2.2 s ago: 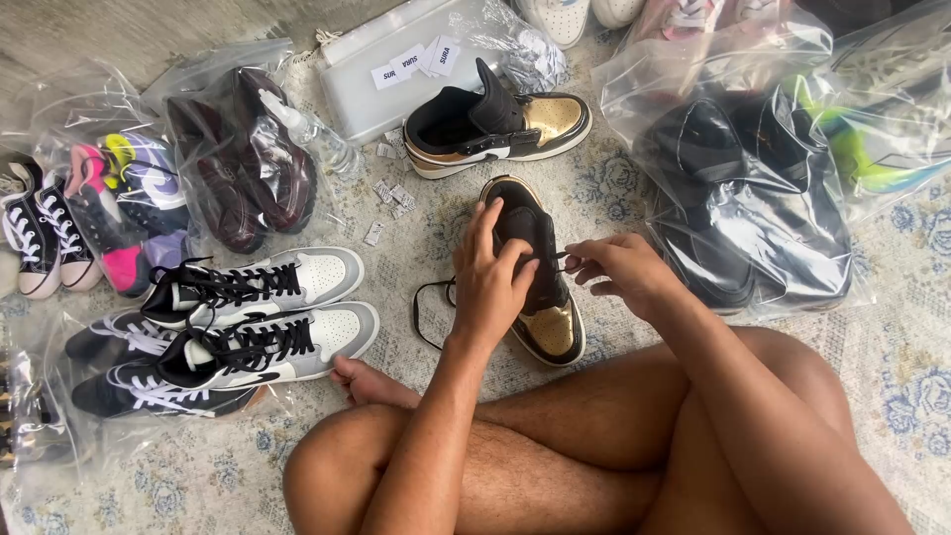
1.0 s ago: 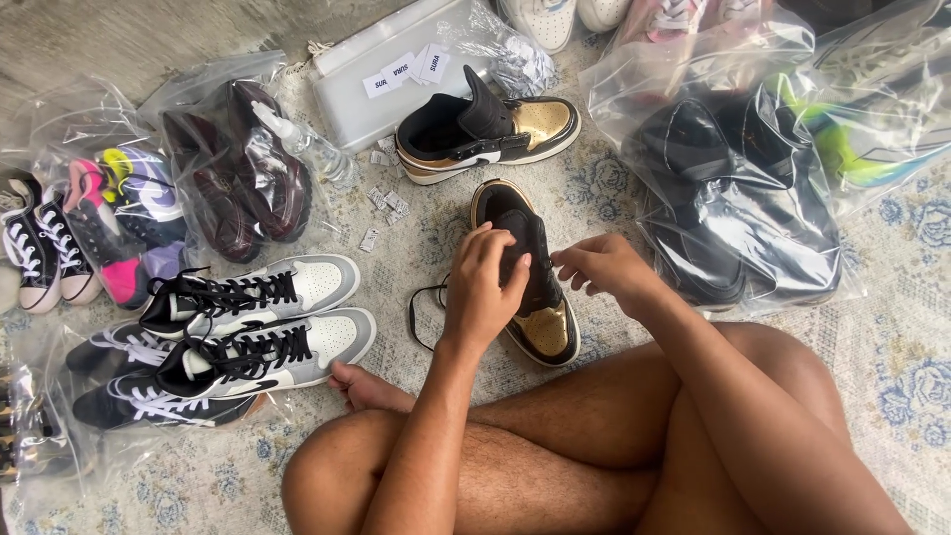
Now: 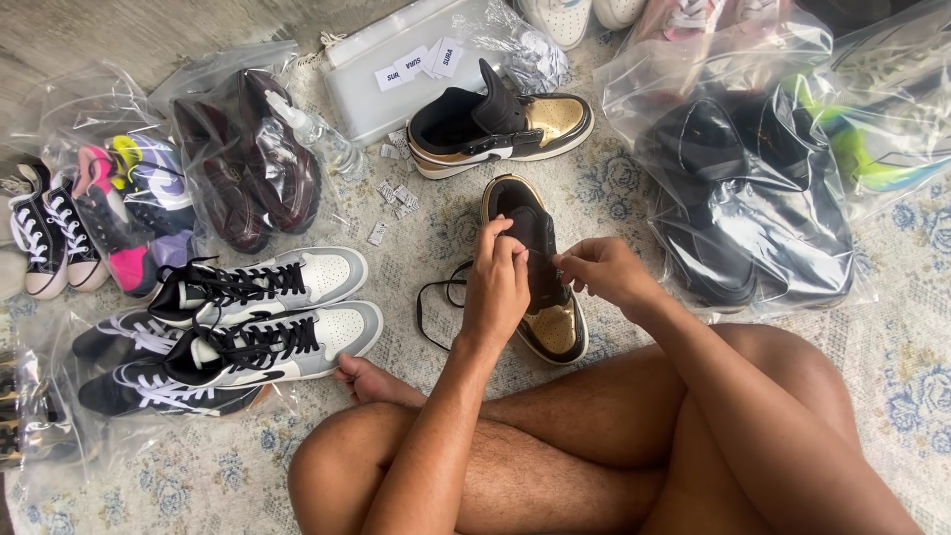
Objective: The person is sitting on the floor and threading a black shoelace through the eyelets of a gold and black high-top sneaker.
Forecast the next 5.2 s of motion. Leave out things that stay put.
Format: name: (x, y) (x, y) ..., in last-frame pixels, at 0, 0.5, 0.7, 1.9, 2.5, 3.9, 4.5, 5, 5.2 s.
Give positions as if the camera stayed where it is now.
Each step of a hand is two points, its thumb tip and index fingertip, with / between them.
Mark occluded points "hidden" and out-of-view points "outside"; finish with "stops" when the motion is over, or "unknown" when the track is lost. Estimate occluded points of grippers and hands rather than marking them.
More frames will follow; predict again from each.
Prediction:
black shoelace: (544, 267) (539, 271) (540, 272) (517, 263) (520, 285) (479, 371) (519, 304) (531, 273) (533, 266)
left hand: (521, 254)/(522, 256) (532, 262)/(525, 258) (535, 265)/(534, 257) (500, 260)/(495, 273) (546, 329)/(540, 343) outside (325, 312)/(288, 293) (529, 269)/(512, 273) (531, 276)/(523, 279)
right hand: (561, 263)/(561, 270) (551, 281)/(561, 271) (549, 286)/(562, 270) (553, 280)/(548, 271) (565, 251)/(567, 274) outside (683, 259)/(674, 205) (544, 270)/(542, 220) (549, 266)/(560, 235)

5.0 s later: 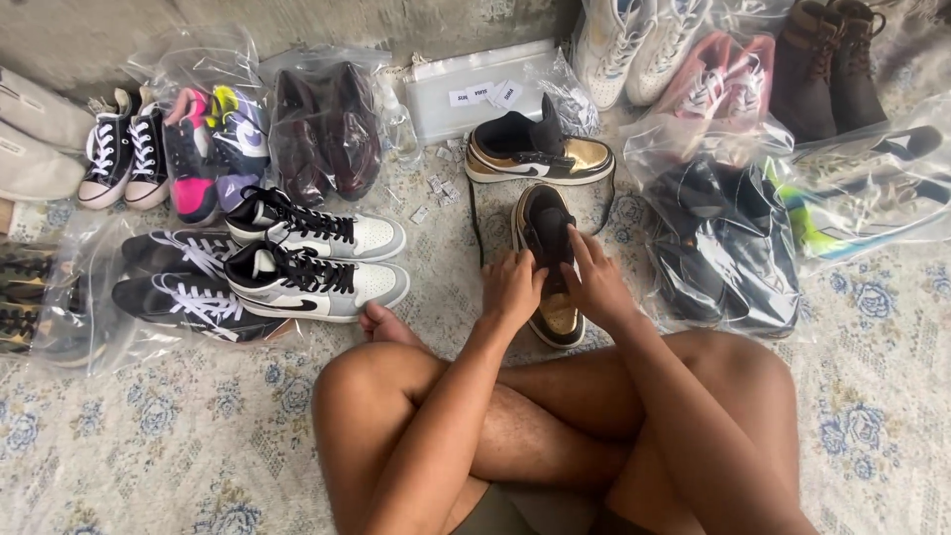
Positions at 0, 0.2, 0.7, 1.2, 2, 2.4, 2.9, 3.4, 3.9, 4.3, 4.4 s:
gold and black sneaker: (550, 265) (547, 266) (544, 266) (540, 273) (560, 237) (566, 257) (535, 274) (545, 272) (550, 245) (487, 230) (489, 230)
black shoelace: (551, 267) (550, 267) (553, 293) (548, 287) (581, 244) (595, 269) (568, 275) (585, 281) (561, 314) (529, 245) (532, 252)
left hand: (546, 270)/(530, 271) (547, 276)/(536, 280) (557, 367)/(543, 373) (527, 259)/(512, 272) (601, 310)/(566, 265) (537, 260)/(534, 217) (502, 231)/(485, 227) (536, 226)/(502, 214) (564, 266)/(507, 199) (458, 232)/(426, 219) (459, 230)/(427, 217)
right hand: (564, 266)/(571, 225) (563, 270)/(575, 250) (565, 317)/(571, 334) (550, 288)/(596, 252) (571, 257)/(582, 245) (591, 261)/(585, 260) (541, 281)/(556, 235) (564, 267)/(574, 264) (568, 269)/(591, 204) (511, 328)/(523, 253) (515, 316)/(535, 241)

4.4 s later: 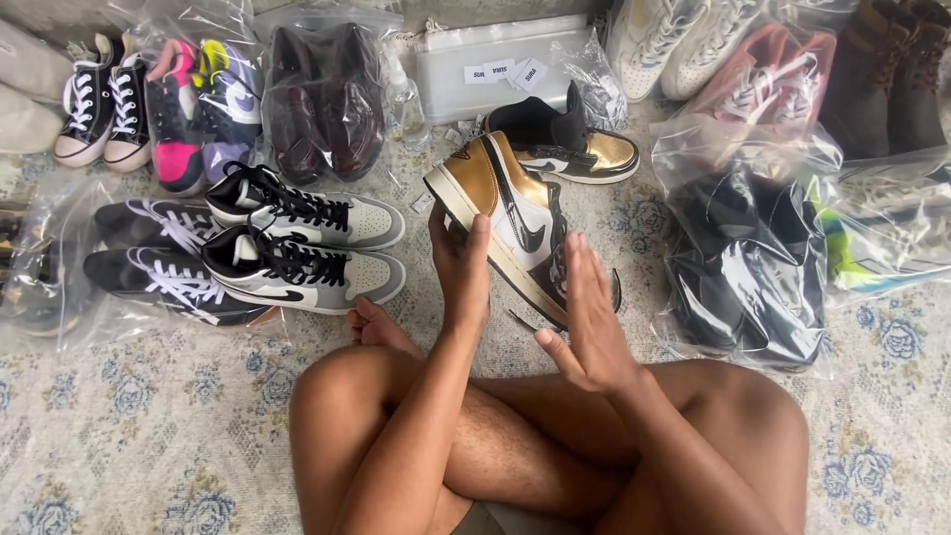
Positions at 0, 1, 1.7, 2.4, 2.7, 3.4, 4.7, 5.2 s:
gold and black sneaker: (513, 223) (525, 257) (582, 269) (625, 282) (671, 317) (604, 322) (611, 278) (604, 224)
black shoelace: (559, 253) (535, 247) (631, 271) hidden hidden hidden hidden hidden
left hand: (481, 223)/(445, 202) (440, 207)/(474, 202) (555, 241)/(565, 233) (644, 350)/(623, 199) (682, 371)/(685, 248) (657, 306)/(645, 184) (641, 306)/(643, 206) (613, 241)/(576, 187)
right hand: (538, 329)/(570, 249) (679, 285)/(649, 240) (658, 275)/(625, 218) (686, 285)/(649, 226) (683, 276)/(654, 225) (655, 258)/(652, 227) (658, 260)/(662, 209) (577, 267)/(602, 224)

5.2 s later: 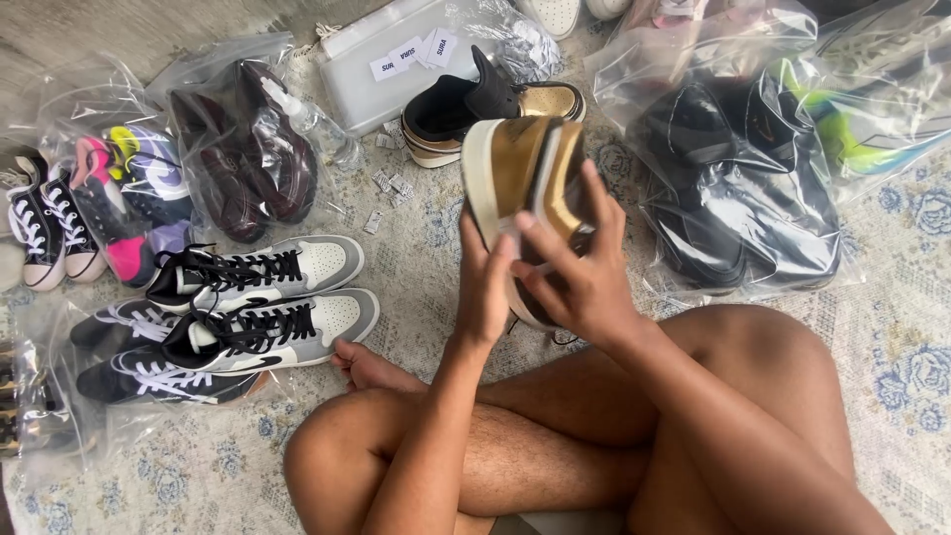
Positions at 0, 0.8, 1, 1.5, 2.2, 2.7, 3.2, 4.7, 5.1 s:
gold and black sneaker: (528, 208) (468, 254) (484, 208) (567, 199) (538, 186) (478, 206) (452, 234) (545, 232) (529, 234)
left hand: (524, 237)/(483, 179) (385, 242)/(427, 217) (450, 222)/(454, 170) (651, 299)/(611, 212) (559, 258)/(492, 166) (515, 238)/(455, 167) (364, 229)/(420, 190) (545, 276)/(537, 236) (546, 380)/(448, 216)
right hand: (516, 261)/(515, 216) (462, 366)/(411, 352) (490, 305)/(502, 217) (585, 206)/(595, 170) (546, 212)/(604, 152) (500, 277)/(531, 203) (495, 316)/(448, 284) (655, 275)/(594, 167) (564, 341)/(560, 197)

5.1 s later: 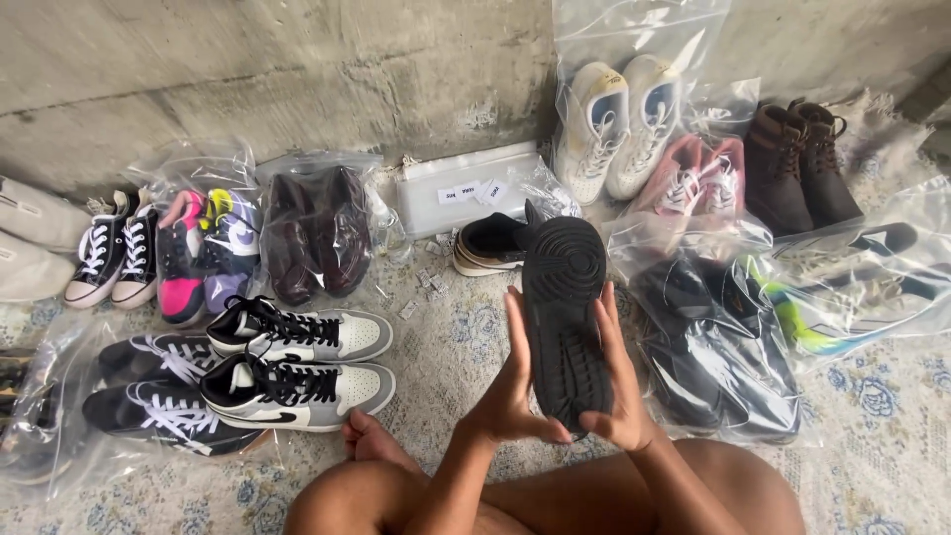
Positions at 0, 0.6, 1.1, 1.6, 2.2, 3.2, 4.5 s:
gold and black sneaker: (566, 324) (565, 322) (591, 302) (588, 312) (561, 318) (545, 344) (542, 355)
black shoelace: hidden hidden hidden (580, 302) (566, 310) (545, 318) (538, 331)
left hand: (567, 447)/(507, 296) (504, 329)/(522, 282) (589, 369)/(587, 309) (566, 352)/(557, 296) (544, 334)/(545, 304) (544, 379)/(557, 362) (529, 364)/(530, 359)
right hand: (581, 420)/(589, 303) (574, 388)/(613, 292) (568, 359)/(618, 298) (661, 313)/(608, 297) (571, 349)/(596, 306) (560, 352)/(560, 315) (570, 366)/(559, 357)

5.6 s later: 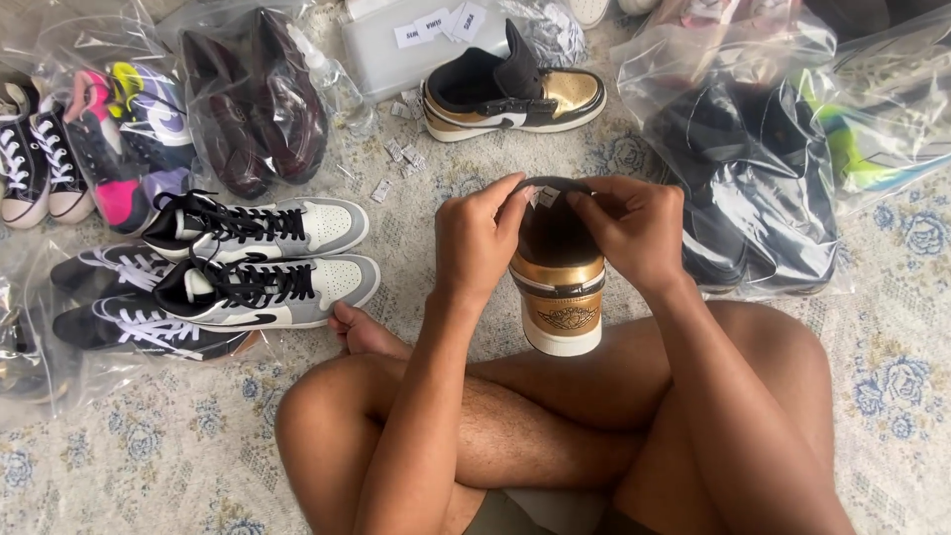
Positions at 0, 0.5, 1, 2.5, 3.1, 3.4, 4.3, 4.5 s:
gold and black sneaker: (559, 265) (555, 258) (551, 239) (555, 261) (556, 258) (557, 244) (548, 228) (545, 229)
left hand: (529, 190)/(528, 177) (541, 208)/(537, 188) (525, 212)/(537, 186) (524, 219)/(545, 197) (526, 214)/(547, 194) (522, 215)/(542, 196) (536, 257)/(542, 243) (547, 272)/(543, 244)
right hand: (580, 201)/(575, 188) (583, 203)/(580, 193) (587, 200)/(585, 188) (589, 205)/(582, 193) (592, 204)/(585, 191) (593, 203)/(590, 190) (579, 261)/(587, 248) (576, 265)/(586, 250)

